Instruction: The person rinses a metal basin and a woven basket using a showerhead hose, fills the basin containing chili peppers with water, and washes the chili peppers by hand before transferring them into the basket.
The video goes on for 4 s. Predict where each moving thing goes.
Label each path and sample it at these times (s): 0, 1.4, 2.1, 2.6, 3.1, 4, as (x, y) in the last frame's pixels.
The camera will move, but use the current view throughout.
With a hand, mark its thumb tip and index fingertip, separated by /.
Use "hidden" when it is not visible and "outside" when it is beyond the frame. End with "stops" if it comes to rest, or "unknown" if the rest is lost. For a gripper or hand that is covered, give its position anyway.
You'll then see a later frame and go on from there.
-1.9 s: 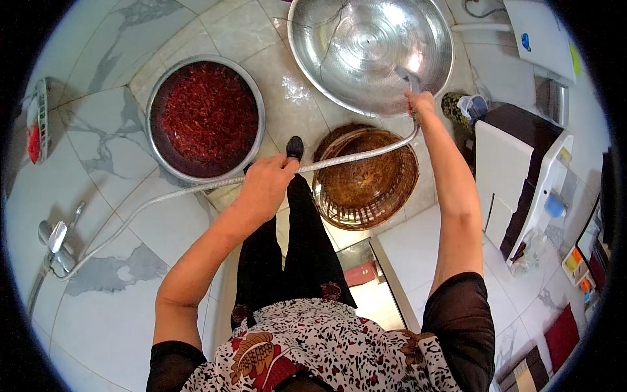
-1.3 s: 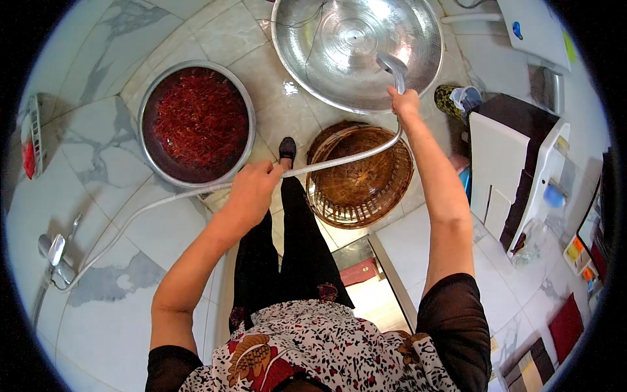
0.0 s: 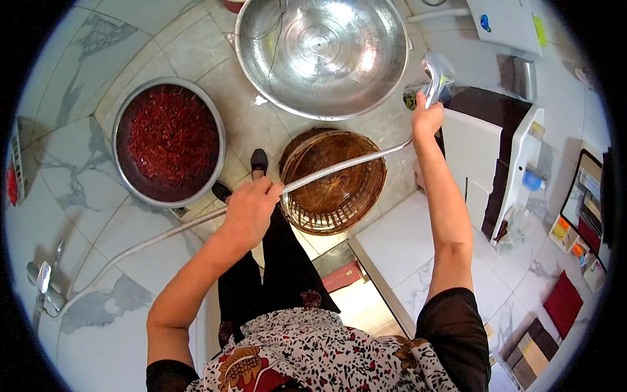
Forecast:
chrome showerhead: (435, 76) (466, 29) (462, 16) outside (455, 6) outside
flexible metal shower hose: (230, 209) (224, 183) (224, 174) (217, 159) (211, 158) (198, 122)
left hand: (274, 200)/(279, 188) (269, 169)/(277, 150) (265, 166)/(273, 142) (249, 151)/(259, 126) (246, 147)/(257, 121) (221, 124)/(230, 90)
right hand: (417, 93)/(429, 105) (447, 46)/(454, 59) (446, 34)/(450, 45) outside/(434, 10) (439, 20)/(444, 31) outside

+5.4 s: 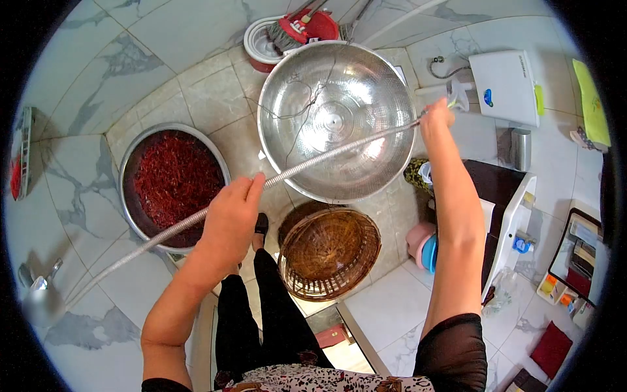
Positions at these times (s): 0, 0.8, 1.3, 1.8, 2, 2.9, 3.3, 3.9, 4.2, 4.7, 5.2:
chrome showerhead: (455, 97) (411, 64) (383, 68) (354, 76) (344, 87) (324, 113) (327, 145) (349, 129) (371, 120) (415, 129) (440, 167)
flexible metal shower hose: (230, 201) (215, 211) (215, 215) (206, 224) (205, 227) (198, 244) (196, 253) (206, 260) (216, 263) (236, 261) (251, 275)
left hand: (248, 205)/(259, 177) (229, 214)/(239, 187) (236, 214)/(246, 190) (226, 223)/(237, 201) (225, 228)/(236, 208) (233, 245)/(239, 227) (239, 256)/(247, 238) (251, 266)/(259, 245) (257, 264)/(266, 246) (271, 261)/(280, 244) (278, 276)/(291, 258)
right hand: (441, 94)/(433, 101) (397, 69)/(394, 75) (375, 72)/(374, 78) (351, 86)/(353, 95) (342, 93)/(346, 101) (324, 121)/(329, 128) (327, 150)/(334, 155) (346, 142)/(348, 151) (362, 139)/(365, 146) (403, 144)/(402, 158) (429, 173)/(425, 186)

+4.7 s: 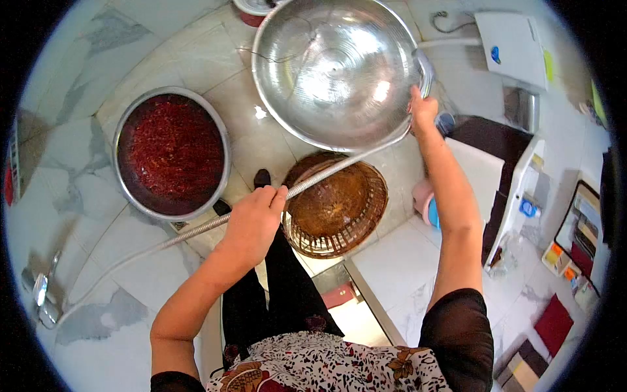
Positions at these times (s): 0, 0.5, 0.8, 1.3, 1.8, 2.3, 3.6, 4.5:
chrome showerhead: (424, 73) (451, 114) (463, 96) (494, 60) (494, 10) outside (331, 50) (431, 118)
flexible metal shower hose: (235, 216) (254, 230) (255, 223) (245, 207) (226, 181) (213, 182) (178, 237) (226, 233)
left hand: (275, 212)/(284, 191) (284, 229)/(297, 207) (289, 220)/(303, 194) (279, 206)/(294, 171) (267, 176)/(281, 135) (241, 184)/(251, 146) (225, 241)/(231, 226) (264, 234)/(275, 217)
right hand: (411, 88)/(412, 103) (441, 120)/(436, 134) (450, 103)/(450, 117) (474, 68)/(479, 83) (478, 18)/(485, 36) outside (338, 100)/(351, 109) (418, 132)/(425, 142)

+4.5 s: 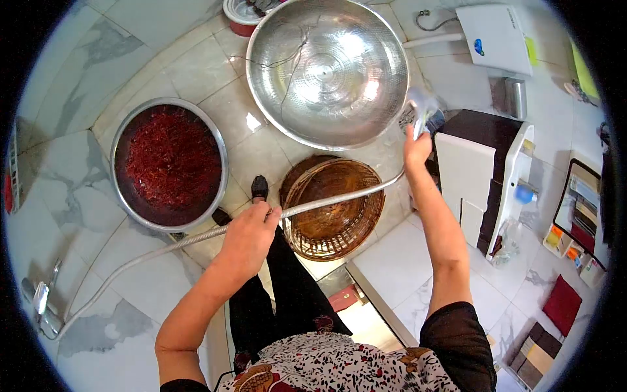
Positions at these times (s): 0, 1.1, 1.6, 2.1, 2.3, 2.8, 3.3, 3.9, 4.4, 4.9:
chrome showerhead: (420, 111) outside (441, 2) (395, 89) (359, 84) (406, 98) (330, 92) (430, 94) (383, 97) (323, 98)
flexible metal shower hose: (230, 228) (199, 202) (214, 195) (207, 210) (200, 216) (199, 215) (181, 231) (199, 224) (175, 249) (107, 269)
left hand: (268, 228)/(277, 209) (223, 195)/(233, 172) (246, 191)/(252, 165) (233, 205)/(240, 191) (218, 215)/(226, 199) (238, 206)/(245, 191) (192, 229)/(197, 212) (233, 219)/(239, 202) (201, 245)/(199, 235) (117, 277)/(102, 261)
right hand: (408, 125)/(416, 134) outside/(374, 10) (428, 13)/(422, 22) (386, 97)/(383, 109) (362, 95)/(361, 105) (392, 106)/(391, 118) (341, 107)/(338, 118) (420, 96)/(414, 107) (369, 115)/(366, 127) (308, 121)/(321, 121)

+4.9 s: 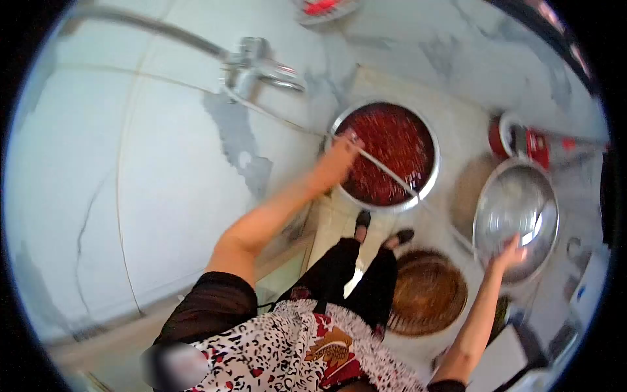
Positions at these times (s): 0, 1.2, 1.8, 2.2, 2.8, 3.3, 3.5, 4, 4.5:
chrome showerhead: (530, 227) (471, 335) (441, 356) (435, 343) (426, 341) (412, 330) (409, 340) (424, 368) (446, 347)
flexible metal shower hose: (353, 147) (388, 262) (390, 295) (367, 293) (362, 295) (361, 295) (358, 300) (375, 316) (378, 309)
left hand: (348, 158)/(360, 141) (390, 281)/(407, 278) (396, 313)/(401, 312) (372, 312)/(376, 310) (368, 315)/(375, 315) (366, 320)/(369, 316) (363, 323)/(367, 321) (381, 332)/(386, 330) (383, 322)/(388, 319)
right hand: (518, 230)/(520, 236) (459, 327)/(455, 329) (434, 346)/(431, 347) (425, 335)/(422, 337) (415, 334)/(412, 335) (399, 327)/(395, 330) (399, 334)/(393, 336) (421, 360)/(413, 360) (430, 343)/(431, 347)

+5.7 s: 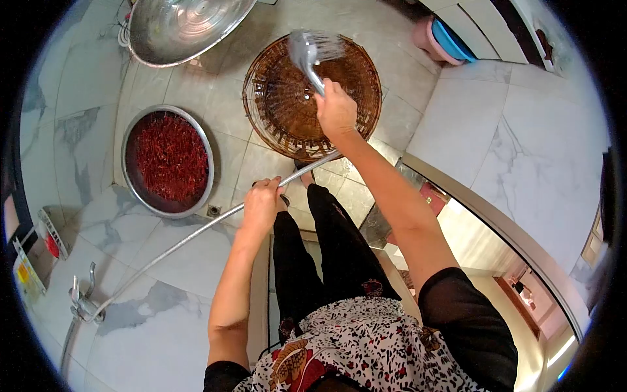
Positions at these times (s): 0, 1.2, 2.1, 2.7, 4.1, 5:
chrome showerhead: (307, 57) (342, 111) (284, 93) (319, 30) (361, 71) (96, 146)
flexible metal shower hose: (240, 207) (243, 225) (195, 223) (219, 198) (187, 234) (138, 286)
left hand: (280, 189)/(279, 178) (284, 211)/(283, 204) (238, 205)/(236, 194) (255, 184)/(253, 163) (252, 210)/(245, 191) (100, 299)/(87, 294)
right hand: (317, 97)/(325, 88) (339, 134)/(350, 134) (289, 109)/(290, 115) (309, 50)/(314, 54) (351, 90)/(349, 89) (140, 185)/(149, 179)

